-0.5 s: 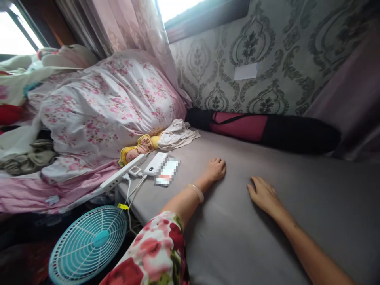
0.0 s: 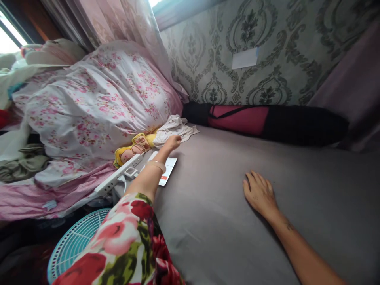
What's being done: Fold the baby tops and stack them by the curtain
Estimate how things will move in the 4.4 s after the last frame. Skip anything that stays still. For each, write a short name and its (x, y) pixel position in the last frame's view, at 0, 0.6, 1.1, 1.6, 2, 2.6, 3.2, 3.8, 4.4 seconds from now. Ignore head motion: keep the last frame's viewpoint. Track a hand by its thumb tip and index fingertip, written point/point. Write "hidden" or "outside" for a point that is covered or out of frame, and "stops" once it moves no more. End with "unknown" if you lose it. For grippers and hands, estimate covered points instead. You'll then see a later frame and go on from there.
white baby top with hippo print: (175, 125) (173, 128) (173, 128) (184, 133) (228, 165) (249, 169) (271, 191) (270, 191) (299, 190)
left hand: (180, 142)/(183, 142) (160, 144)/(163, 140) (166, 127)/(166, 128) (210, 117)/(208, 121) (270, 151)/(262, 153) (257, 154)/(258, 149) (276, 177)/(275, 175) (288, 174)/(281, 180) (276, 194)/(266, 185)
right hand: (246, 182)/(247, 174) (246, 181)/(247, 174) (246, 181)/(247, 174) (247, 182)/(246, 174) (257, 175)/(256, 165) (299, 164)/(293, 165) (319, 210)/(330, 220) (290, 178)/(282, 178) (362, 162)/(358, 166)

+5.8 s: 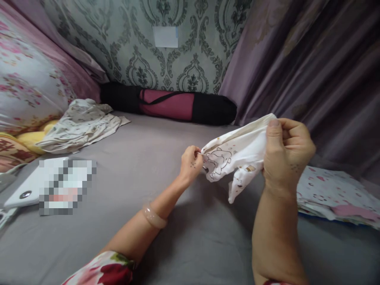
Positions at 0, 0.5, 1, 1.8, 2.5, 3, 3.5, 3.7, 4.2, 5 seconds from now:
white baby top with hippo print: (235, 154) (234, 155) (229, 155) (202, 164) (202, 158) (207, 127) (201, 129) (200, 129) (201, 133) (194, 192)
left hand: (198, 155)/(200, 154) (231, 171)/(219, 167) (203, 145)/(203, 148) (187, 146)/(187, 144) (182, 125)/(179, 127) (174, 92)/(172, 92) (181, 98)/(177, 100) (181, 97)/(177, 101) (173, 96)/(174, 99) (171, 150)/(170, 152)
right hand: (276, 120)/(272, 124) (255, 124)/(251, 127) (264, 124)/(261, 128) (228, 145)/(228, 148) (235, 142)/(235, 143) (247, 103)/(244, 103) (240, 107)/(236, 109) (240, 105)/(237, 108) (246, 105)/(238, 108) (220, 153)/(218, 155)

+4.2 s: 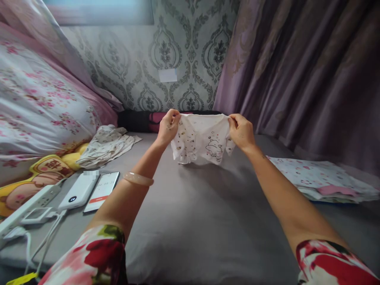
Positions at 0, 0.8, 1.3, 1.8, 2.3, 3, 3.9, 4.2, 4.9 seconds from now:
white baby top with hippo print: (202, 139) (202, 188) (200, 181) (199, 169) (198, 170) (199, 166) stops
left hand: (181, 116)/(181, 118) (180, 156)/(179, 158) (183, 153)/(182, 155) (183, 146)/(183, 148) (189, 147)/(186, 148) (202, 161)/(199, 158) (202, 168)/(199, 166) (202, 168)/(198, 166) (198, 168)/(199, 166)
right hand: (229, 117)/(225, 119) (219, 155)/(218, 156) (214, 157)/(215, 159) (211, 149)/(212, 151) (206, 147)/(207, 149) (229, 152)/(231, 162) (226, 159)/(230, 165) (224, 171)/(227, 170) (246, 161)/(245, 157)

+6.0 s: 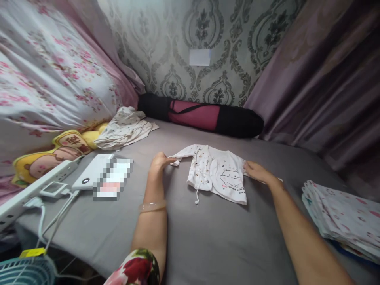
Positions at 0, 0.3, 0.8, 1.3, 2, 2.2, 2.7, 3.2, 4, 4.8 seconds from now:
left hand: (175, 161)/(169, 163) (171, 160)/(172, 159) (169, 148)/(174, 146) (164, 153)/(166, 145) (175, 149)/(178, 148) (192, 151)/(196, 150) (208, 179)/(208, 177) (208, 182)/(207, 184) (222, 206)/(225, 209) (196, 180)/(192, 180)

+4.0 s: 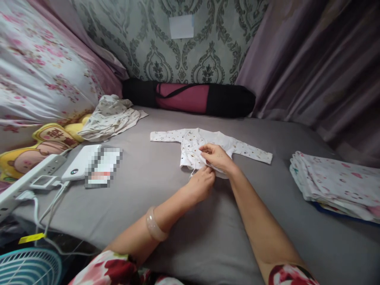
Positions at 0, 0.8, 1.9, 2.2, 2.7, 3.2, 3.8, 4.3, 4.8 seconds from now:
left hand: (212, 182)/(215, 184) (186, 161)/(182, 161) (184, 164)/(185, 157) (181, 163)/(184, 158) (174, 166)/(177, 163) (177, 166)/(180, 169) (201, 152)/(201, 150) (198, 145)/(200, 146) (180, 154)/(187, 148)
right hand: (202, 154)/(198, 151) (214, 167)/(217, 166) (230, 178)/(228, 169) (228, 174)/(229, 169) (233, 177)/(231, 170) (234, 181)/(232, 186) (206, 146)/(203, 139) (200, 140)/(202, 142) (206, 138)/(206, 139)

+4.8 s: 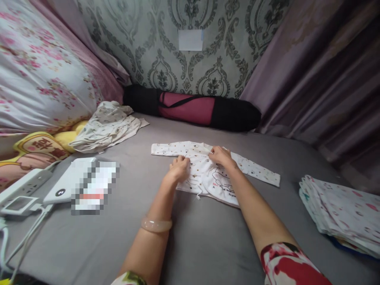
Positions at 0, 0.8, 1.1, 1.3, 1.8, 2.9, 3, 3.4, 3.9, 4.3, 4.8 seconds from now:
left hand: (184, 172)/(191, 164) (204, 170)/(201, 160) (201, 165)/(202, 164) (205, 163)/(202, 166) (206, 172)/(203, 172) (205, 178)/(206, 168) (204, 178)/(206, 168) (199, 178)/(204, 171) (185, 168)/(184, 162) (183, 180)/(177, 181) (179, 180)/(177, 183)
right hand: (211, 154)/(211, 154) (203, 144)/(203, 144) (204, 142)/(203, 146) (213, 147)/(208, 149) (218, 157)/(216, 159) (216, 161)/(219, 153) (217, 155)/(220, 149) (213, 170)/(214, 158) (210, 200)/(205, 182) (208, 215)/(204, 200) (196, 162)/(195, 161)

